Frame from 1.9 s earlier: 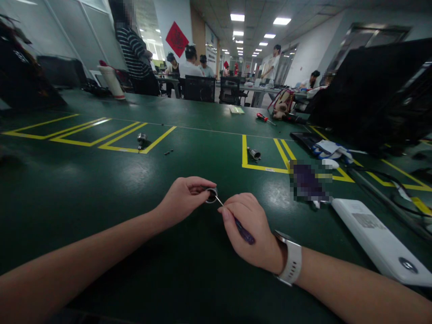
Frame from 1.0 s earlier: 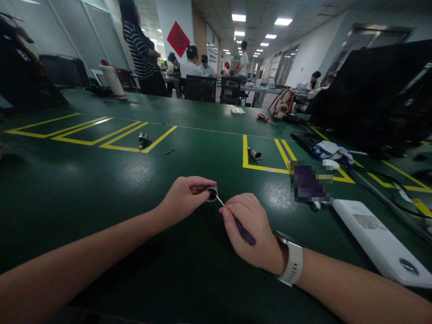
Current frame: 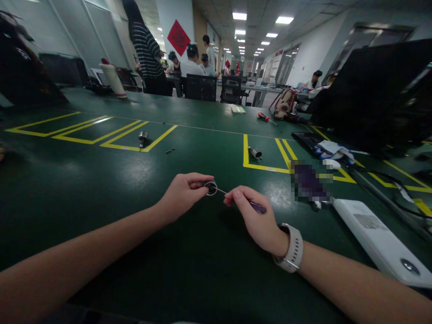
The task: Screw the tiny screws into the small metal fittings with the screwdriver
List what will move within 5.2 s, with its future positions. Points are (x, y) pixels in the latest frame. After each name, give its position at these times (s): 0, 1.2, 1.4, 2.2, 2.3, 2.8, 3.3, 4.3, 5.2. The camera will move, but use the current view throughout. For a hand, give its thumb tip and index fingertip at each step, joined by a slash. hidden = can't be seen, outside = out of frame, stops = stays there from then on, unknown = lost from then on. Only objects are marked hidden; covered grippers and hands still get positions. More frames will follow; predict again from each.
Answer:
purple-handled screwdriver: (246, 201) (243, 205) (242, 206) (241, 206) (240, 207) (237, 207) (238, 207) (232, 216) (232, 217)
right hand: (234, 193)/(224, 200) (230, 197)/(223, 205) (228, 199)/(223, 208) (227, 200)/(222, 209) (226, 200)/(222, 209) (223, 202)/(220, 211) (224, 201)/(220, 211) (220, 213)/(212, 213) (221, 213)/(213, 217)

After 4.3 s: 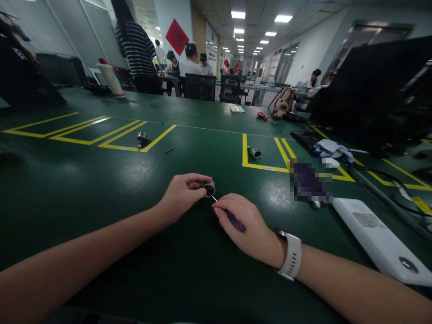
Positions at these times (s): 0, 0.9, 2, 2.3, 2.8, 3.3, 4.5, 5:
purple-handled screwdriver: (230, 216) (230, 218) (240, 206) (240, 205) (246, 202) (241, 202) (232, 223) (233, 229)
cylindrical metal fitting: (209, 188) (209, 188) (207, 184) (205, 181) (212, 194) (208, 185) (210, 188) (211, 190)
left hand: (211, 191)/(214, 179) (210, 192)/(216, 180) (209, 187)/(213, 175) (210, 188)/(210, 173) (214, 202)/(217, 189) (212, 193)/(213, 179) (212, 192)/(215, 179) (214, 191)/(218, 182)
right hand: (218, 213)/(210, 214) (219, 214)/(211, 218) (227, 199)/(225, 212) (228, 198)/(226, 211) (231, 195)/(229, 209) (228, 196)/(226, 209) (220, 218)/(216, 221) (219, 220)/(215, 224)

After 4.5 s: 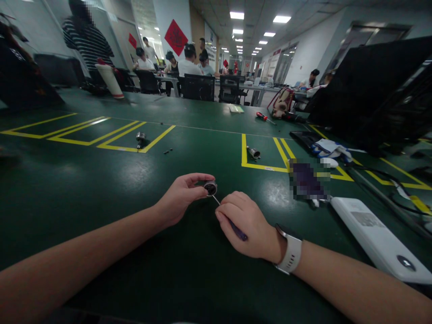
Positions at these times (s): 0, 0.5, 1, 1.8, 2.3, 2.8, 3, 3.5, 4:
purple-handled screwdriver: (232, 223) (233, 228) (234, 227) (248, 205) (251, 190) (248, 195) (243, 206) (255, 202) (249, 193)
tiny dark screw: hidden hidden hidden hidden (223, 206) (223, 206) (225, 208) (223, 201) (222, 195)
left hand: (212, 192)/(215, 179) (214, 192)/(218, 182) (212, 193)/(218, 181) (209, 200)/(217, 182) (212, 198)/(207, 186) (213, 194)/(206, 191) (215, 194)/(207, 192) (214, 199)/(213, 194) (210, 195)/(212, 191)
right hand: (220, 218)/(216, 221) (219, 220)/(215, 224) (219, 219)/(217, 224) (232, 196)/(232, 213) (238, 178)/(231, 194) (231, 187)/(232, 204) (224, 197)/(231, 214) (238, 191)/(233, 204) (235, 183)/(232, 198)

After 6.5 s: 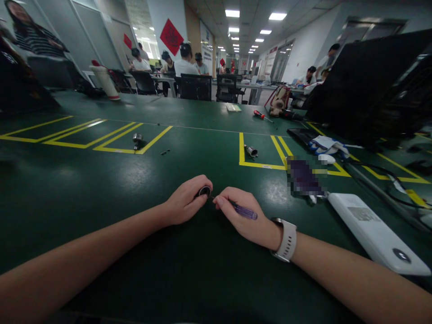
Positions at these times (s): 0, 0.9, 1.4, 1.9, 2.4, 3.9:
purple-handled screwdriver: (238, 208) (239, 208) (239, 208) (233, 221) (236, 203) (240, 198)
left hand: (206, 193)/(210, 195) (205, 193)/(209, 196) (207, 195)/(210, 197) (205, 195)/(210, 197) (204, 193)/(209, 194) (213, 197)/(216, 186)
right hand: (217, 201)/(216, 211) (218, 200)/(217, 211) (217, 201)/(217, 212) (215, 214)/(212, 217) (221, 205)/(218, 204) (225, 200)/(230, 198)

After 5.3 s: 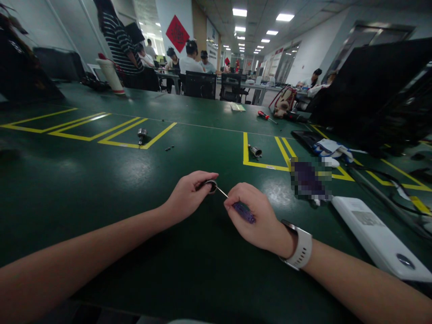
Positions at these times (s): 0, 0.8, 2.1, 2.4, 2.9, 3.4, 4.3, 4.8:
purple-handled screwdriver: (238, 206) (240, 203) (234, 208) (232, 212) (230, 213) (232, 201) (240, 183) (245, 169)
cylindrical metal fitting: (211, 186) (211, 184) (211, 186) (209, 185) (209, 185) (210, 185) (229, 182) (237, 165)
left hand: (212, 185)/(220, 177) (212, 190)/(218, 176) (215, 186)/(217, 177) (215, 185)/(216, 177) (215, 184)/(216, 178) (213, 189)/(217, 181) (198, 160)/(197, 152) (151, 131)/(139, 137)
right hand: (231, 207)/(227, 211) (231, 205)/(229, 208) (227, 210)/(223, 211) (226, 212)/(222, 212) (225, 213)/(220, 214) (224, 204)/(217, 199) (235, 191)/(233, 185) (242, 172)/(240, 167)

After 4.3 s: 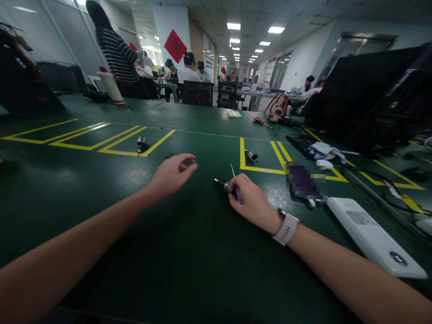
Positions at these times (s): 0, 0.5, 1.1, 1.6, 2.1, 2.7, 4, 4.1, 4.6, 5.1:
purple-handled screwdriver: (237, 187) (242, 173) (231, 157) (232, 158) (239, 154) (263, 203) (248, 242) (248, 243) (243, 252) (241, 255)
cylindrical metal fitting: (226, 186) (233, 170) (226, 157) (226, 156) (229, 155) (231, 158) stops
cylindrical metal fitting: (142, 144) (136, 141) (160, 142) (195, 180) (236, 219) (215, 180) (219, 204) (218, 205) stops
left hand: (195, 166)/(195, 158) (150, 140)/(139, 146) (169, 146)/(166, 144) (196, 188)/(203, 178) (234, 230)/(242, 206) (216, 188)/(215, 174) (223, 210)/(225, 195) stops
right hand: (232, 195)/(229, 190) (239, 176)/(237, 172) (231, 161)/(227, 157) (231, 160)/(228, 157) (233, 156)/(231, 152) (250, 186)/(256, 210) (229, 236)/(230, 237) (229, 236)/(229, 237) (224, 239)/(228, 242) (222, 236)/(225, 242)

